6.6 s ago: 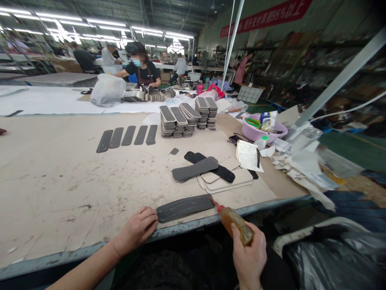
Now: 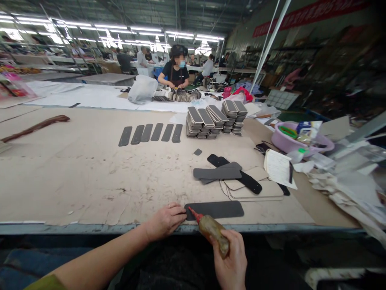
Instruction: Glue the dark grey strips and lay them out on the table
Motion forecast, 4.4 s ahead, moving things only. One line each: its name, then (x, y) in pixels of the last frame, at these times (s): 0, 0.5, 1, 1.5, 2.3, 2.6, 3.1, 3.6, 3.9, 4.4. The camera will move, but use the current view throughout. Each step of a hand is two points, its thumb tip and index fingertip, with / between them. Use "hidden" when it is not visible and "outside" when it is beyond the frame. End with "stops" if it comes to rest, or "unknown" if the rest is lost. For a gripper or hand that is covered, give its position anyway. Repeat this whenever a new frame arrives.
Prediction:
glue squeeze bottle with red nozzle: (212, 230) (249, 233) (255, 239) (212, 236) (266, 247) (229, 238) (251, 239) (242, 237) (258, 243) (269, 235)
right hand: (219, 239)/(222, 233) (252, 241)/(260, 239) (253, 244)/(266, 244) (217, 243)/(223, 238) (266, 253)/(279, 254) (238, 249)/(242, 242) (257, 245)/(265, 245) (250, 247)/(256, 243) (262, 250)/(272, 248) (274, 242)/(283, 242)

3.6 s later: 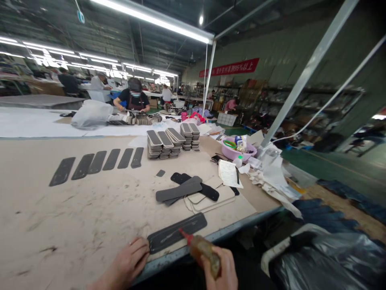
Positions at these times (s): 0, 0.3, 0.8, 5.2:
glue squeeze bottle with red nozzle: (203, 251) (217, 251) (225, 239) hidden
dark grey rounded strip: (177, 233) (178, 234) (178, 232) (27, 174)
dark grey rounded strip: (179, 192) (179, 192) (179, 192) (178, 231)
left hand: (146, 252)/(153, 253) (147, 252)/(153, 253) (148, 252)/(153, 252) (157, 254)/(160, 253)
right hand: (211, 258)/(215, 252) (220, 256)/(228, 250) (228, 243)/(235, 240) unknown

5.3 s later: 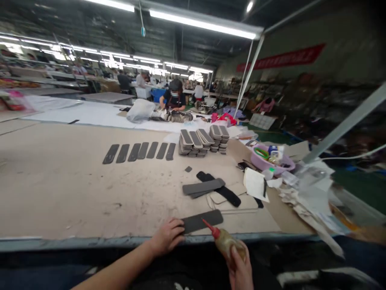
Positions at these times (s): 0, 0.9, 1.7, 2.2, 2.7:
glue squeeze bottle with red nozzle: hidden (199, 240) (225, 235) (196, 245) (226, 247)
left hand: (181, 239)/(183, 235) (171, 238)/(175, 238) stops

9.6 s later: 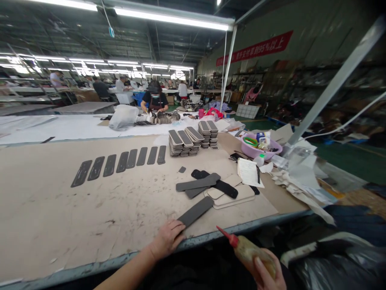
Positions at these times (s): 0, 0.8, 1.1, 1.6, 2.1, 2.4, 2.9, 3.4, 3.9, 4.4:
glue squeeze bottle with red nozzle: (252, 255) (202, 239) (196, 239) (209, 230) (229, 217) (215, 231) (199, 244) (230, 228) (215, 228) (228, 224)
left hand: (183, 234)/(186, 228) (168, 239)/(173, 236) (169, 238)/(174, 238) (169, 238)/(174, 237) (169, 238)/(174, 236) (169, 239)/(174, 237) (169, 238)/(175, 237) (169, 238)/(174, 237) (171, 236)/(174, 236) (171, 234)/(174, 235)
right hand: (258, 258)/(262, 251) (206, 244)/(211, 237) (200, 243)/(203, 236) (212, 234)/(216, 228) (230, 220)/(237, 216) (217, 235)/(222, 228) (203, 247)/(206, 240) (232, 232)/(238, 227) (219, 232)/(221, 226) (230, 227)/(235, 223)

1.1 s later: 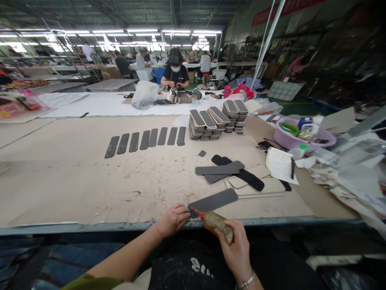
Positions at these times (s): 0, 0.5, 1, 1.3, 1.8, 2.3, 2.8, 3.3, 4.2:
glue squeeze bottle with red nozzle: (217, 225) (231, 219) (254, 210) (237, 221) (219, 230) (255, 222) (237, 219) (252, 217) (260, 214)
right hand: (221, 230)/(225, 224) (234, 224)/(239, 219) (256, 214)/(264, 211) (239, 226)/(246, 221) (223, 234)/(226, 228) (257, 226)/(266, 224) (241, 223)/(244, 218) (254, 220)/(261, 218) (263, 216)/(270, 214)

